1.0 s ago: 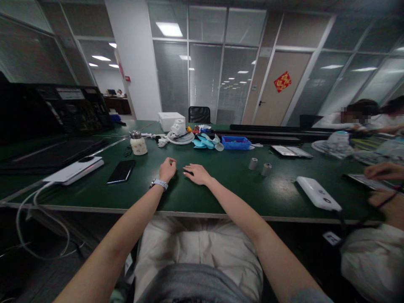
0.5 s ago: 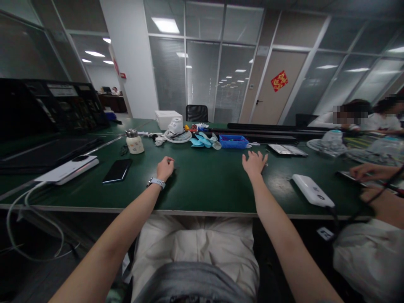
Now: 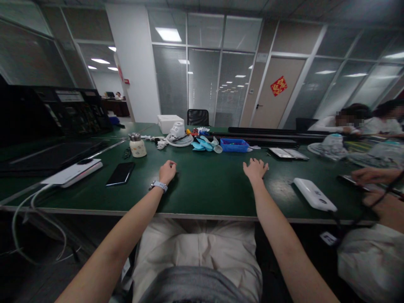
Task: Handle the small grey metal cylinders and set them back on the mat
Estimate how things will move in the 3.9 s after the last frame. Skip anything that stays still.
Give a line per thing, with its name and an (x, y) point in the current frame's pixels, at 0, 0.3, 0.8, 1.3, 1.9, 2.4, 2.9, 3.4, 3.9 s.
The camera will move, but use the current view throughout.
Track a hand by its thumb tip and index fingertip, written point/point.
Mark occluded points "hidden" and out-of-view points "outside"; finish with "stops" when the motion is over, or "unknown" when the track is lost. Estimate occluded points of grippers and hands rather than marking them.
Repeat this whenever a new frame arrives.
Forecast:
grey metal cylinder: hidden hidden (263, 166) (192, 168) (190, 170) (195, 168) stops
left hand: (174, 165)/(176, 165) (174, 165)/(176, 165) (174, 165)/(177, 165) (189, 163)/(189, 162) (188, 162)/(187, 163) (186, 170)/(185, 171) (181, 163)/(181, 167) stops
right hand: (245, 163)/(251, 160) (252, 161)/(257, 156) (259, 166)/(273, 159) (187, 172)/(195, 154) (185, 174)/(191, 158) (188, 174)/(195, 166) (192, 176)/(194, 168) (193, 177)/(192, 168) (192, 172)/(198, 167)

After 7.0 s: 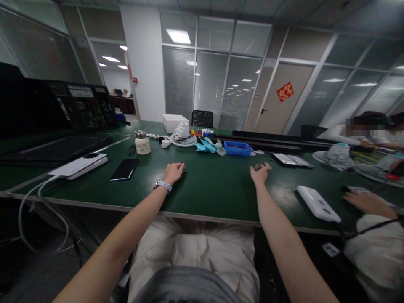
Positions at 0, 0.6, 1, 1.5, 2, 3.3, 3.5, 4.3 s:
grey metal cylinder: hidden (267, 171) (267, 171) hidden hidden (233, 160) (199, 166) (198, 169)
left hand: (184, 164)/(184, 169) (180, 164)/(182, 165) (180, 164)/(182, 166) (181, 164)/(183, 167) (181, 164)/(183, 167) (182, 164)/(184, 166) (186, 162)/(188, 163) (195, 162)/(195, 162)
right hand: (253, 167)/(263, 161) (181, 179)/(182, 172) (192, 173)/(191, 167) (255, 165)/(258, 160) (254, 167)/(256, 163) (229, 159)/(232, 156) (195, 170)/(197, 165) (192, 172)/(195, 168)

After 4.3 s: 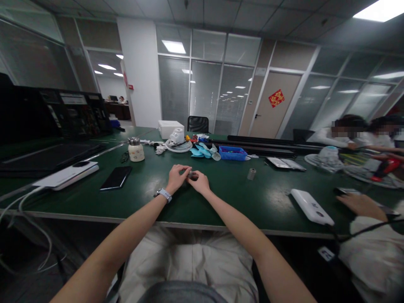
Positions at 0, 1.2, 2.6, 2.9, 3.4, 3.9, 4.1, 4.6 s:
grey metal cylinder: (193, 175) (193, 177) (192, 176) (200, 174) (205, 172) (204, 173) (203, 174) (254, 172)
left hand: (190, 169)/(190, 169) (179, 169)/(177, 174) stops
right hand: (186, 179)/(190, 175) (210, 214)/(205, 201) (188, 183)/(192, 175) (194, 179)/(196, 172) (207, 168)/(203, 171) (199, 179)/(201, 170) (199, 180)/(200, 170) (250, 170)/(257, 168)

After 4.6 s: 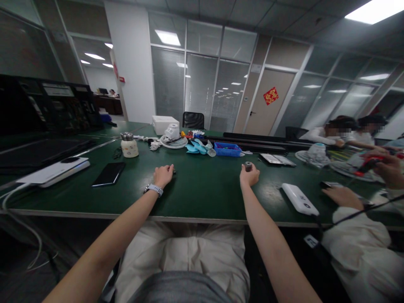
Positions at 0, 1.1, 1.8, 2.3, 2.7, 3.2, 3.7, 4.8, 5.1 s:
grey metal cylinder: (245, 169) (245, 169) (245, 169) (245, 169) (245, 169) (245, 168) (223, 159) (192, 167) (194, 168)
small dark screw: (175, 173) (195, 165) (250, 166) (250, 166) (248, 166) hidden hidden hidden hidden
left hand: (173, 165)/(173, 171) (166, 160)/(164, 163) (168, 161)/(165, 164) (168, 162)/(166, 164) (169, 162)/(166, 165) (169, 162)/(167, 165) (174, 163)/(171, 163) (176, 166)/(175, 167) (179, 172)/(177, 172)
right hand: (245, 165)/(251, 163) (196, 165)/(196, 164) (254, 167)/(254, 167) (254, 166)/(254, 168) (253, 167)/(252, 168) (244, 165)/(255, 159) (218, 158)/(223, 148) (187, 172)/(188, 165) (188, 173)/(192, 166)

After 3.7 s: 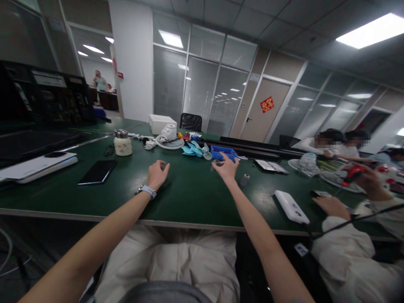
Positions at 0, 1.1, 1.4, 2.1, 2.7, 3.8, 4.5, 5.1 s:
grey metal cylinder: (219, 163) (187, 170) (189, 172) (193, 170) (198, 168) (196, 167) (194, 171) (196, 167)
left hand: (169, 165)/(166, 165) (171, 168)/(169, 168) (173, 174)/(171, 174) (164, 166)/(167, 163) (163, 170)/(166, 175) (163, 174)/(167, 177) stops
right hand: (214, 162)/(220, 153) (181, 174)/(184, 167) (183, 175)/(187, 169) (194, 165)/(193, 169) (201, 166)/(193, 166) (197, 163)/(192, 167) (193, 168)/(188, 169) (191, 165)/(192, 168)

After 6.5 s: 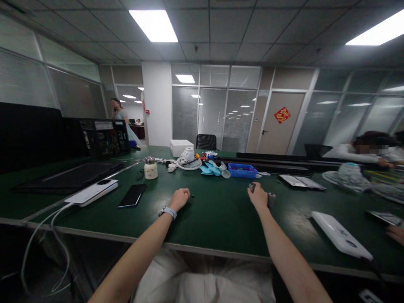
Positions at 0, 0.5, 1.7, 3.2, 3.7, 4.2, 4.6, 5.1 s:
grey metal cylinder: (251, 187) (260, 191) (257, 193) stops
small dark screw: (193, 197) (193, 197) (193, 197) (193, 197) (193, 197) (206, 186) hidden hidden
right hand: (249, 189)/(254, 184) (256, 191)/(260, 188) (274, 199)/(273, 196) (267, 200)/(263, 192) (202, 200)/(205, 194) (209, 185)/(209, 186) (262, 183)/(262, 185) (259, 186)/(261, 187)

